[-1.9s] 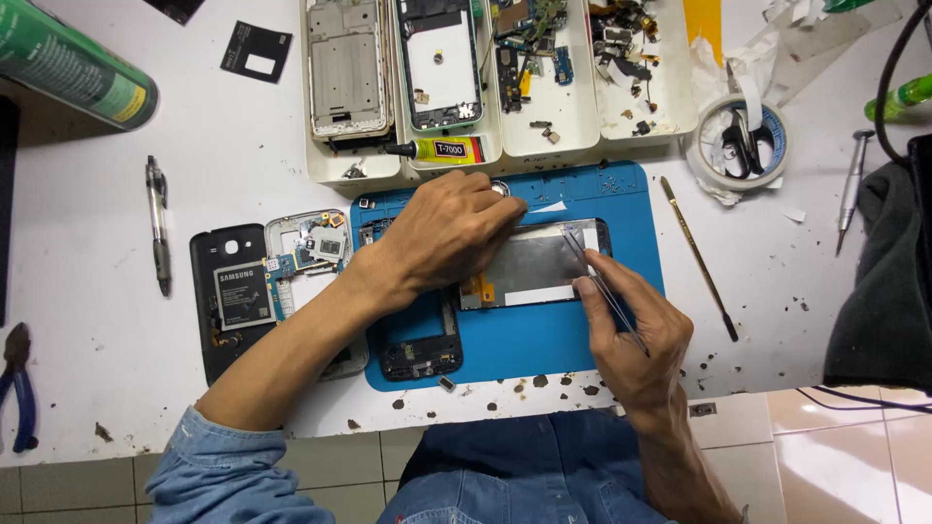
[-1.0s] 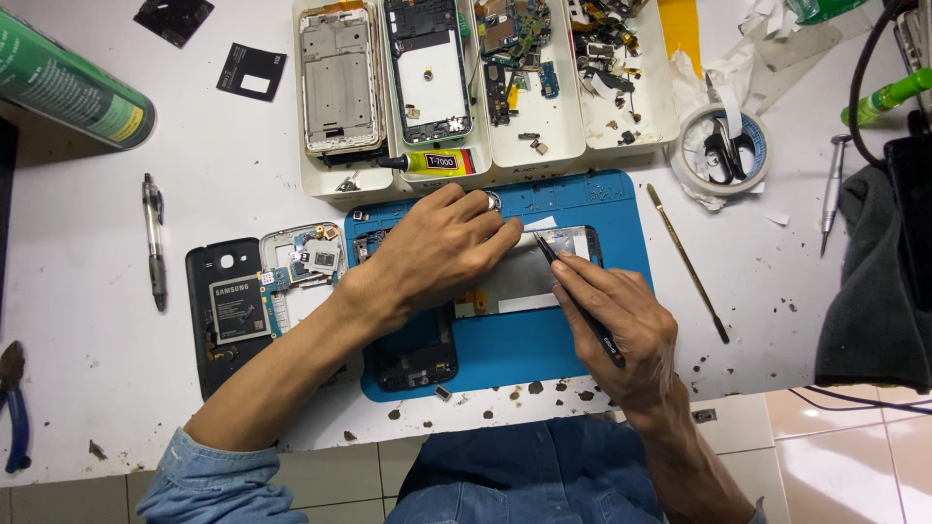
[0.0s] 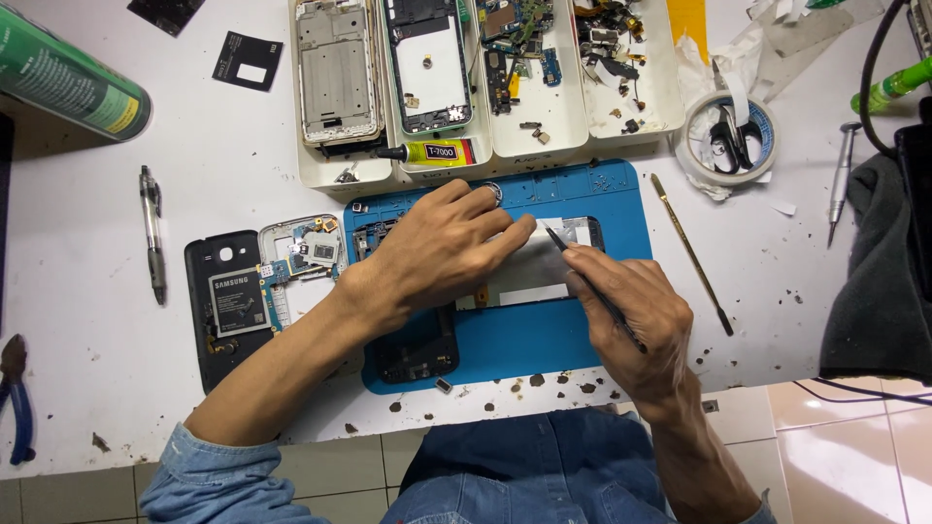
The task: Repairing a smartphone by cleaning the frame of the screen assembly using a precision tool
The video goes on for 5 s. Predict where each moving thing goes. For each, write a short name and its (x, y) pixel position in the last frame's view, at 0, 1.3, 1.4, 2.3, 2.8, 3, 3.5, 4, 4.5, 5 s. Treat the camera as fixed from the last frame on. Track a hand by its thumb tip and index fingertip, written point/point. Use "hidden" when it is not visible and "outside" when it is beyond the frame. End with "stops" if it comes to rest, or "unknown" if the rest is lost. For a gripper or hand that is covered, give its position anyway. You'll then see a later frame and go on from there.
black precision tweezers: (596, 288) (846, 205) (777, 225) (597, 163) (637, 187) (662, 200) (653, 208) stops
white adhesive backing strip: (542, 229) (747, 127) stops
left hand: (512, 235)/(527, 224) (487, 311)/(490, 253) stops
right hand: (567, 274)/(561, 254) (823, 189)/(823, 166) (722, 216)/(730, 196) (533, 200)/(546, 186) (582, 243)/(581, 218) (595, 225)/(603, 212) (587, 226)/(599, 216) stops

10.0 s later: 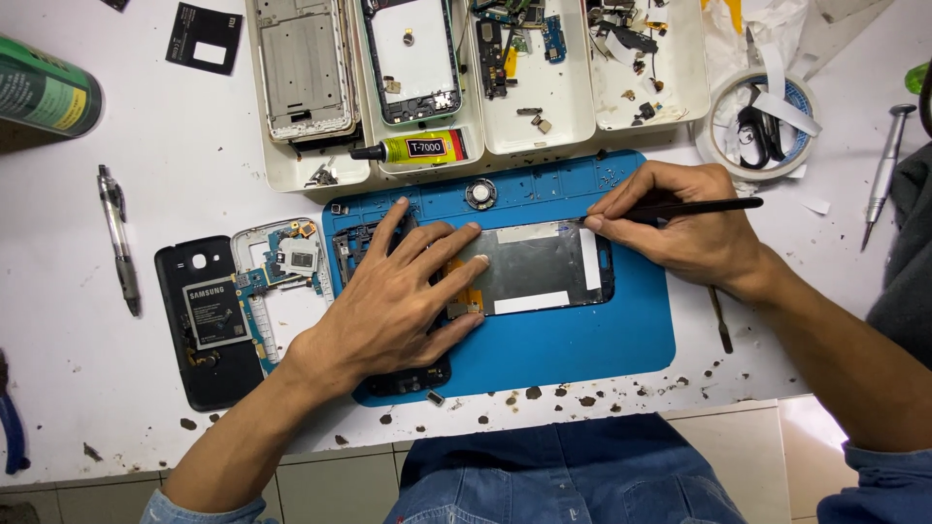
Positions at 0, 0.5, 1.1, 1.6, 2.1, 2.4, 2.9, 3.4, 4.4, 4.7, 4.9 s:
black precision tweezers: (667, 211) (668, 209) (666, 214) (666, 210) (667, 209) (666, 208) (670, 205) (688, 197) (686, 188) (673, 197) (682, 197)
left hand: (484, 321)/(484, 262) (484, 322)/(484, 262) (484, 321)/(484, 261) (484, 321)/(484, 261) (484, 323)/(486, 262) (484, 323)/(486, 262) (483, 321)/(483, 261) (519, 269)/(522, 232) (484, 262)/(454, 280) (482, 303)/(482, 243) (483, 317)/(483, 254)
right hand: (591, 230)/(606, 217) (591, 229)/(607, 218) (592, 232)/(604, 222) (591, 231)/(607, 220) (591, 230)/(606, 220) (590, 230)/(604, 219) (595, 225)/(609, 215) (605, 220)/(621, 201) (601, 214)/(621, 193) (594, 220)/(606, 197) (600, 220)/(617, 205)

